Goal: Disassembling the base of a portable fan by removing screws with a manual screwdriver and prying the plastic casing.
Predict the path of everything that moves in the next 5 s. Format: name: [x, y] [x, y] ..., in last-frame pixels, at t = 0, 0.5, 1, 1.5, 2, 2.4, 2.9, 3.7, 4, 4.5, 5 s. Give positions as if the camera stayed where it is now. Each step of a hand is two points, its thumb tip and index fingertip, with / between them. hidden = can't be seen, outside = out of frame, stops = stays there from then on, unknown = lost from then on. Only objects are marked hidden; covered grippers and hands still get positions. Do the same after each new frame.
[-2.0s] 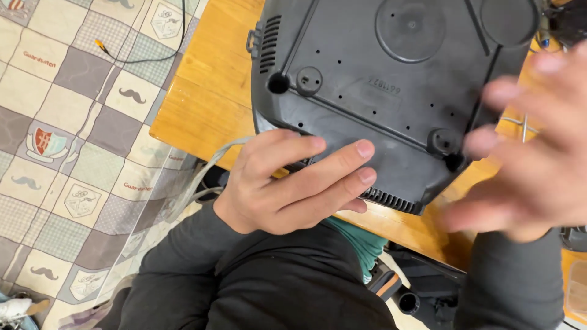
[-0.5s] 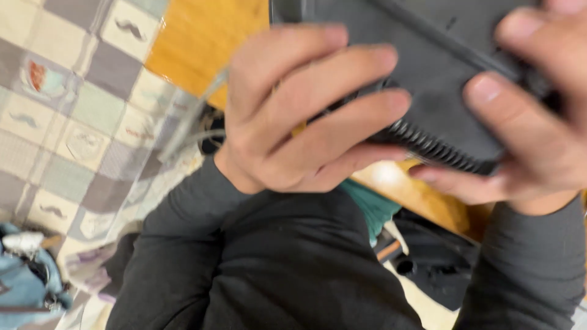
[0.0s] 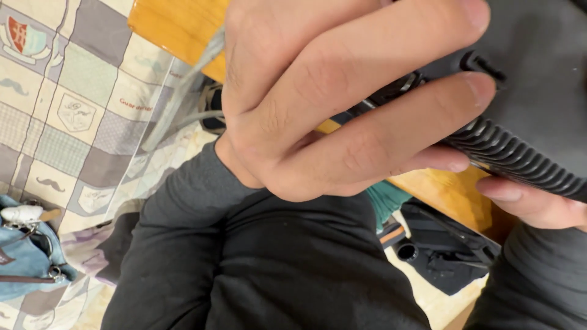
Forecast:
black plastic fan base: [523, 73] outside outside outside outside outside outside hidden hidden hidden hidden
gray power cord with white connector: [211, 50] outside outside outside [254, 2] outside outside hidden outside outside outside
left hand: [450, 137]/[467, 75] [465, 155]/[379, 129] [416, 132]/[364, 91] [422, 131]/[392, 101] [424, 137]/[376, 88] [319, 67]/[319, 37] unknown
right hand: [578, 79]/[480, 98] [524, 185]/outside [531, 201]/outside [540, 207]/outside [527, 196]/outside [552, 216]/outside outside outside outside outside outside

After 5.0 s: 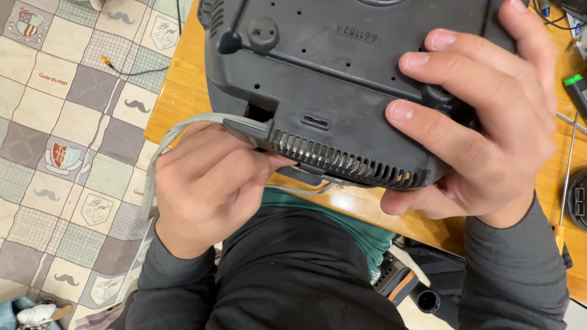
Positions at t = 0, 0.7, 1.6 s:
left hand: [259, 150]/[269, 174] [319, 182]/[360, 177] [357, 178]/[366, 163]

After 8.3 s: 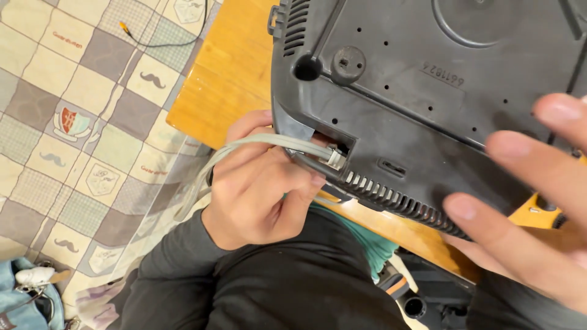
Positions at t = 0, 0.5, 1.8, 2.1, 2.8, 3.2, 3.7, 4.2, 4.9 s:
black plastic fan base: [440, 73] [437, 69] [432, 78] [435, 77] [423, 75] [421, 76] [423, 76] [412, 75] [411, 76]
gray power cord with white connector: [240, 143] [235, 142] [236, 146] [238, 146] [235, 151] [223, 133] [220, 130] [228, 128] [230, 124]
left hand: [304, 169]/[308, 184] [298, 163]/[302, 188] [310, 172]/[288, 176] [306, 176]/[292, 143] [312, 180]/[283, 155] [269, 146]/[250, 121] [271, 152]/[243, 120] [298, 169]/[275, 126] [292, 164]/[270, 127]
right hand: [447, 232]/[455, 202] [431, 218]/[431, 194] [424, 216]/[428, 203] [435, 214]/[426, 208] [407, 216]/[407, 200] [404, 220]/[403, 197] [405, 220]/[401, 195] [390, 226]/[389, 192] [415, 209]/[386, 186]

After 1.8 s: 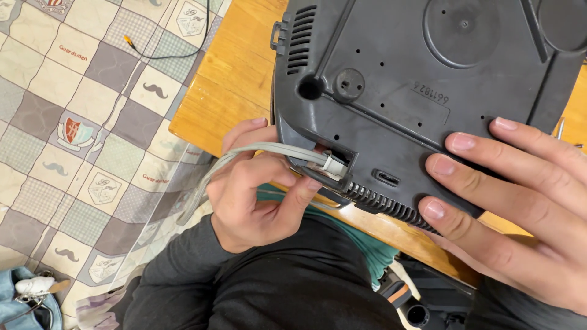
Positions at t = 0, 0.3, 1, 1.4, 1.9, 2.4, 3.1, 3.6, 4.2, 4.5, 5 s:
black plastic fan base: [427, 82] [429, 81] [418, 80] [415, 81] [418, 81] [408, 80] [407, 81] [409, 84] [410, 87] [404, 82] [395, 82]
gray power cord with white connector: [238, 150] [240, 150] [238, 155] [227, 137] [223, 135] [231, 133] [233, 130] [236, 138] [226, 143] [228, 138] [234, 131]
left hand: [310, 175]/[289, 179] [307, 179]/[293, 147] [313, 183]/[284, 159] [271, 150]/[252, 125] [273, 155]/[246, 125] [299, 172]/[277, 130] [293, 168]/[272, 132] [327, 199]/[328, 165] [332, 197]/[354, 170] [317, 192]/[339, 160] [330, 206]/[317, 157]
right hand: [424, 217]/[427, 204] [435, 215]/[425, 209] [407, 218]/[407, 201] [405, 222]/[403, 198] [405, 221]/[400, 197] [391, 228]/[389, 194] [415, 210]/[385, 188] [456, 190]/[401, 181] [454, 187]/[398, 186] [453, 201]/[412, 173] [469, 180]/[404, 176]

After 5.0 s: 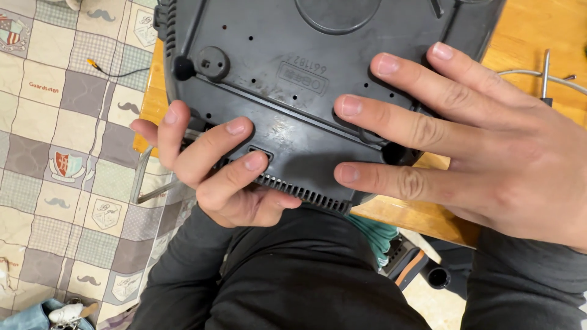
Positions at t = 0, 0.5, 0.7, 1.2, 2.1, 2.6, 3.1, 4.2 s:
black plastic fan base: [316, 64] [295, 42] [290, 33] [293, 24] [273, 15] [282, 6] [285, 2] [418, 19]
gray power cord with white connector: [147, 156] [139, 153] hidden hidden hidden outside outside [467, 230]
left hand: [284, 207]/[257, 160] [231, 187]/[213, 136] [209, 168]/[193, 118] [216, 186]/[185, 106] [287, 158]/[274, 127] [288, 155]/[278, 125] [309, 151]/[280, 134] [327, 149]/[307, 43]
right hand: [415, 155]/[343, 165] [418, 117]/[409, 38] [413, 116]/[396, 45] [401, 117]/[393, 46] [385, 125]/[371, 54] [386, 124]/[374, 52] [396, 114]/[382, 48] outside

